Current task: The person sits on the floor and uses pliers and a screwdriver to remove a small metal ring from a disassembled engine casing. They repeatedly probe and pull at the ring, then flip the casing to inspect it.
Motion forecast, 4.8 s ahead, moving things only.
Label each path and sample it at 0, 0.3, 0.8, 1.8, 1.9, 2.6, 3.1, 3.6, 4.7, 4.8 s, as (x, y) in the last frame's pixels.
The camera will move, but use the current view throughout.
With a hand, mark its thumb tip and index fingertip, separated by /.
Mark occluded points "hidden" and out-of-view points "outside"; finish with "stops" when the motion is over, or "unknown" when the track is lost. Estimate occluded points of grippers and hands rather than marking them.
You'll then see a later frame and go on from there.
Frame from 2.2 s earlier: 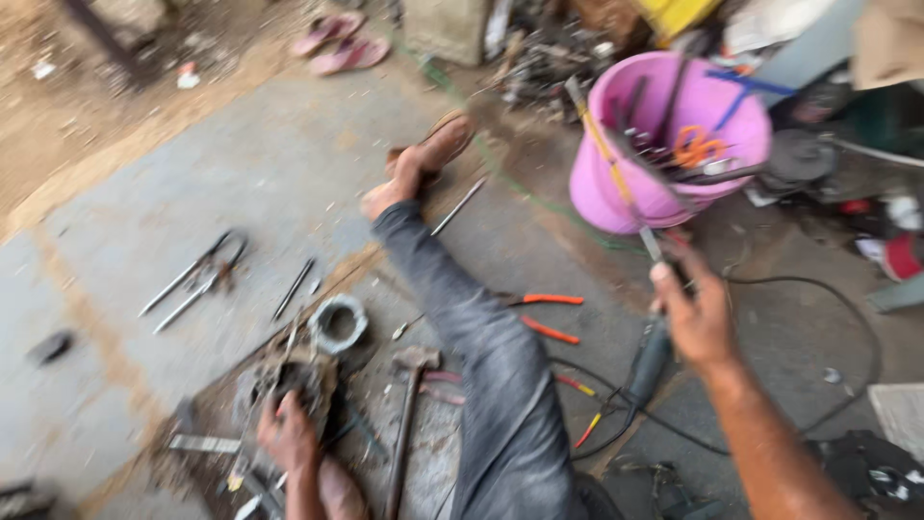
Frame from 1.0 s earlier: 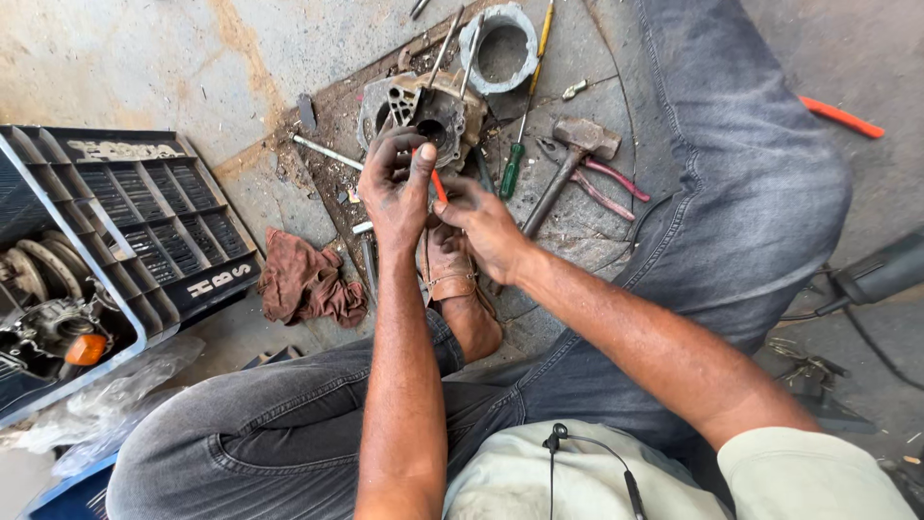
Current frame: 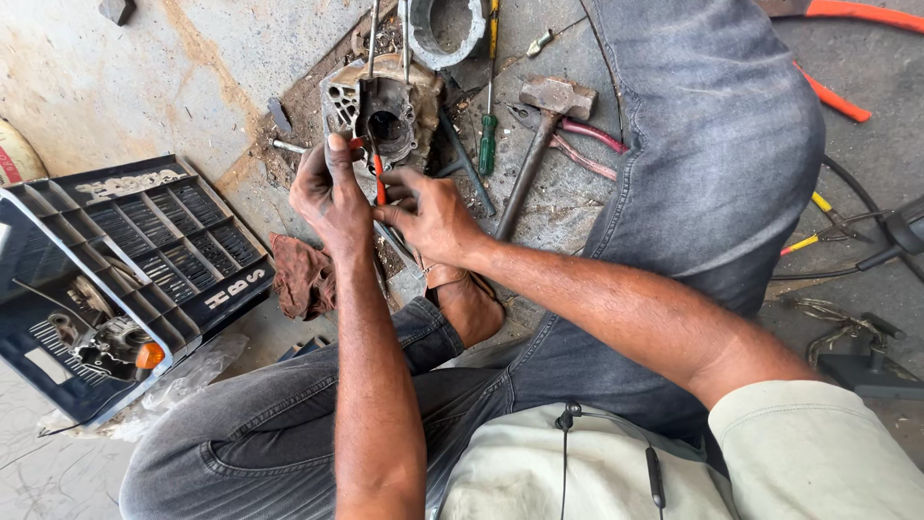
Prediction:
left hand: (335, 139)/(347, 139) (337, 145)/(345, 133) (338, 140)/(349, 130) (324, 121)/(341, 121) (321, 122)/(341, 123) (330, 129)/(342, 125) (341, 127)/(351, 123) (342, 129)/(352, 126) (343, 137)/(354, 131) (343, 137)/(356, 131)
right hand: (377, 215)/(382, 184) (385, 207)/(386, 190) (384, 208)/(382, 189) (386, 226)/(380, 186) (388, 226)/(384, 188) (387, 206)/(383, 188) (383, 205)/(377, 177) (389, 205)/(386, 185) (395, 208)/(394, 187) (397, 207)/(394, 187)

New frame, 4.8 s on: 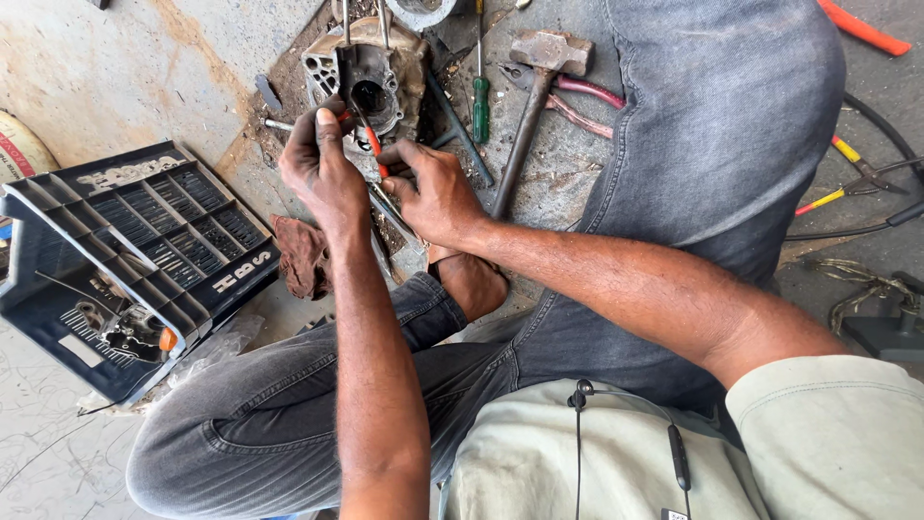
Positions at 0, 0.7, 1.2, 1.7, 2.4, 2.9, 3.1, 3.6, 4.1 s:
small orange-handled circlip pliers: (361, 130) (357, 133) (357, 140) (353, 138) (347, 133) stops
left hand: (323, 112)/(338, 103) (308, 133)/(337, 122) (307, 131)/(337, 126) (303, 129)/(334, 123) (296, 135)/(323, 127) (287, 134)/(319, 140) (291, 127)/(321, 136) (288, 123)/(324, 141) (288, 127)/(315, 136)
right hand: (389, 183)/(384, 162) (388, 192)/(389, 173) (389, 185)/(386, 177) (397, 178)/(388, 168) (396, 175)/(388, 165) (390, 172)/(388, 167) (389, 171)/(385, 168) (388, 167)/(386, 168) (379, 158)/(370, 167)

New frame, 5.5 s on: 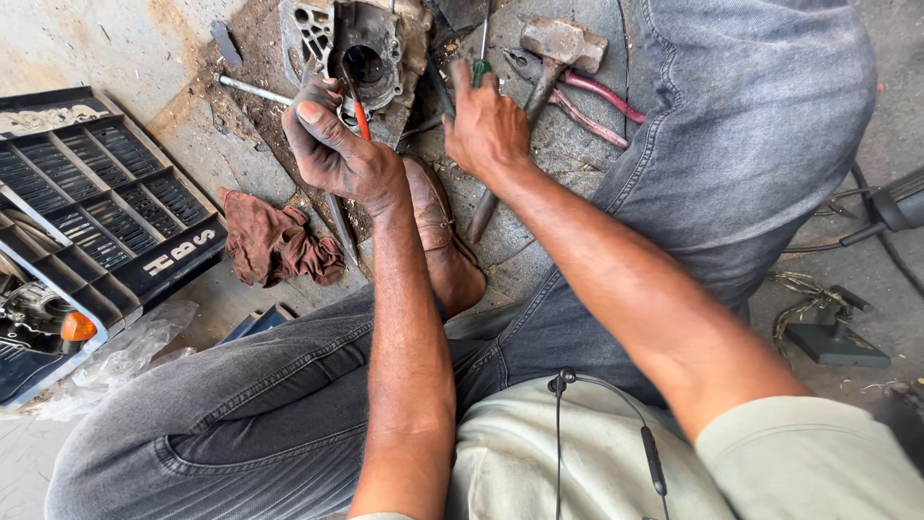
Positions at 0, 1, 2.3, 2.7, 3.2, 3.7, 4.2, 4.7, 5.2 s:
green-handled screwdriver with yellow shaft sleeve: (485, 26) (762, 37) (414, 32) (365, 26) (361, 8) hidden hidden hidden hidden
small orange-handled circlip pliers: (354, 104) (324, 112) (320, 104) (317, 106) (323, 109) (328, 110) hidden hidden hidden
left hand: (307, 110)/(331, 94) (306, 99)/(324, 83) (301, 92)/(326, 85) (296, 95)/(321, 85) (300, 95)/(326, 86) (309, 94)/(330, 92) (360, 92)/(343, 99) (353, 95)/(352, 104) (389, 98)/(371, 97)
right hand: (460, 114)/(468, 79) (838, 69)/(791, 31) (437, 36)/(427, 1) (377, 34)/(373, 9) (376, 9)/outside (330, 62)/(322, 19) (273, 91)/(208, 21) (295, 117)/(263, 71) outside

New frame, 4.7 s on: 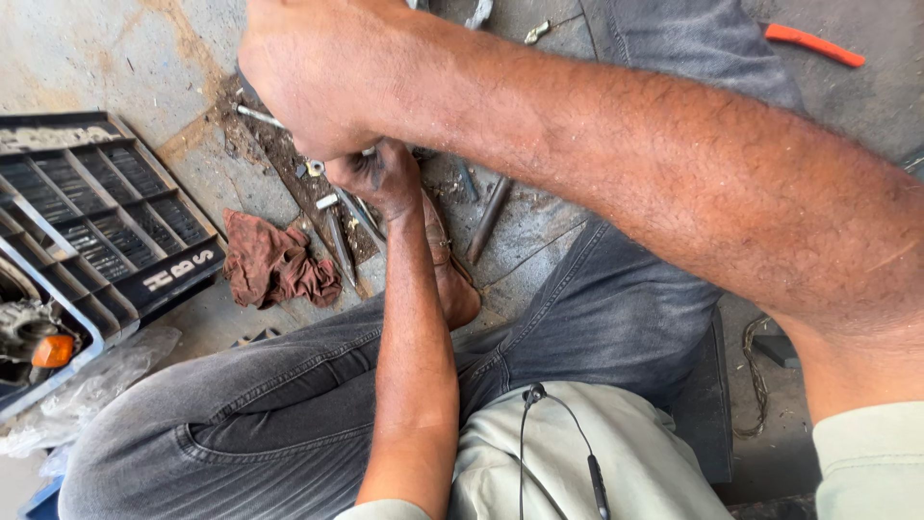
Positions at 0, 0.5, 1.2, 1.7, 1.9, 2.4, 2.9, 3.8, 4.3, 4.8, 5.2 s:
green-handled screwdriver with yellow shaft sleeve: hidden hidden hidden hidden hidden hidden hidden hidden hidden (313, 164) (293, 143)
metal-handled sledge hammer: (498, 196) (498, 196) (498, 196) (498, 196) (498, 196) (498, 196) (498, 196) (498, 196) (498, 196) (498, 196) (545, 126)
left hand: (379, 125)/(376, 133) (410, 128)/(393, 128) (422, 135)/(397, 121) (410, 145)/(378, 123) (397, 152)/(363, 126) (387, 158)/(349, 120) (392, 145)/(364, 122) (323, 138)/(324, 130) (398, 118)/(373, 109) (337, 108)/(333, 138) (295, 70)/(309, 123)
right hand: (343, 132)/(322, 92) (118, 138)/(102, 66) (44, 108)/outside (164, 146)/(133, 16) (240, 146)/(238, 81) (377, 149)/(390, 127) (371, 167)/(385, 153) (354, 149)/(319, 75) (260, 178)/(194, 86) (459, 20)/(467, 31) (516, 140)/(538, 131)

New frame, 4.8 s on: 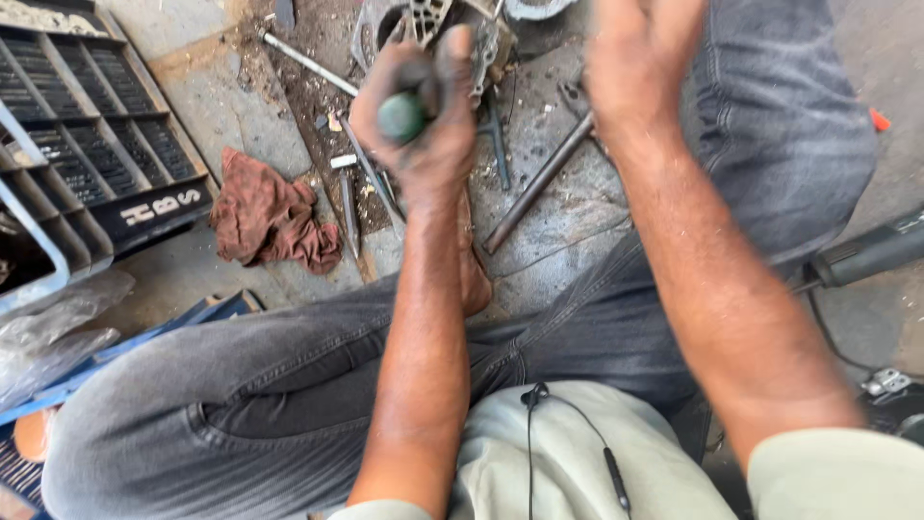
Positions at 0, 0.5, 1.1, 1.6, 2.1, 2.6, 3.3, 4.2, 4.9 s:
green-handled screwdriver with yellow shaft sleeve: (403, 116) (392, 99) (409, 58) (387, 88) (366, 117) (558, 184) (529, 201) stops
small orange-handled circlip pliers: (381, 269) (381, 269) (381, 269) (381, 269) (381, 269) (381, 269) (381, 269) (381, 269) (357, 252)
metal-handled sledge hammer: (580, 133) (588, 126) (649, 78) (595, 175) (658, 125) (643, 68) (639, 58) (633, 48) (633, 48)
left hand: (453, 57)/(434, 91) (422, 1)/(417, 67) outside/(436, 57) (495, 66)/(468, 60) (370, 75)/(368, 118) (647, 230)/(632, 200) (604, 262)/(586, 235) (308, 200)/(291, 146) (444, 236)/(442, 227)
right hand: outside/(598, 6) (560, 135)/(582, 131) (610, 114)/(620, 100) (583, 241)/(568, 138) (661, 198)/(691, 72) (623, 82)/(622, 81) (618, 64)/(645, 57) (523, 130)/(529, 108) (494, 177)/(489, 189)

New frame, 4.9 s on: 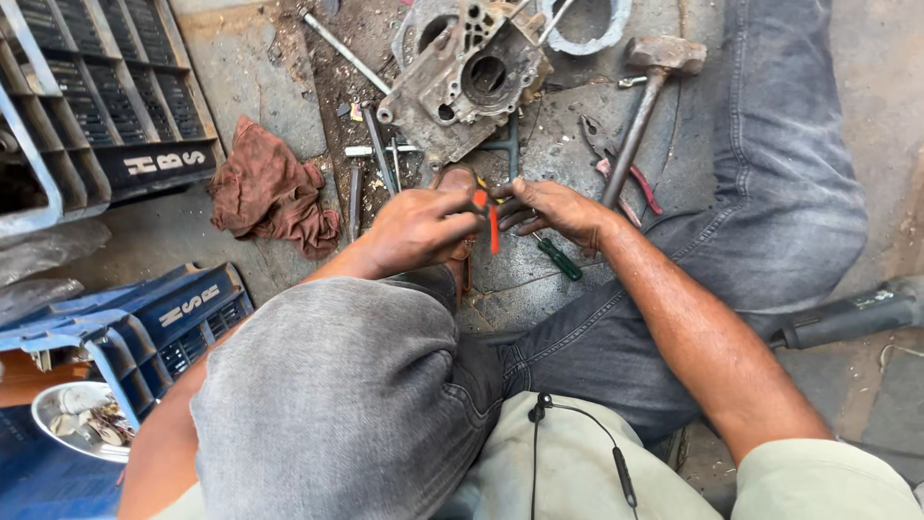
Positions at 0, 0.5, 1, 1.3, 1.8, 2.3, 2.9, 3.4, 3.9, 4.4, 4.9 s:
small orange-handled circlip pliers: (488, 211) (529, 182) (523, 179) (524, 180) (524, 175) (527, 173) (530, 173) (524, 176) stops
grey metal engine casing with studs: (466, 81) (466, 81) (459, 82) (463, 84) (465, 69) (441, 70) (415, 70) (368, 120) (429, 139) (418, 143) (412, 147)
left hand: (467, 237)/(470, 227) (475, 167)/(448, 107) (479, 127)/(421, 41) (483, 127)/(428, 47) (474, 84)/(423, 38) unknown
right hand: (514, 190)/(498, 203) (572, 176)/(588, 166) (564, 176)/(584, 166) (562, 174)/(581, 163) (559, 168)/(576, 157) (560, 163)/(577, 155) (561, 165)/(576, 157) (550, 170)/(565, 162) stops

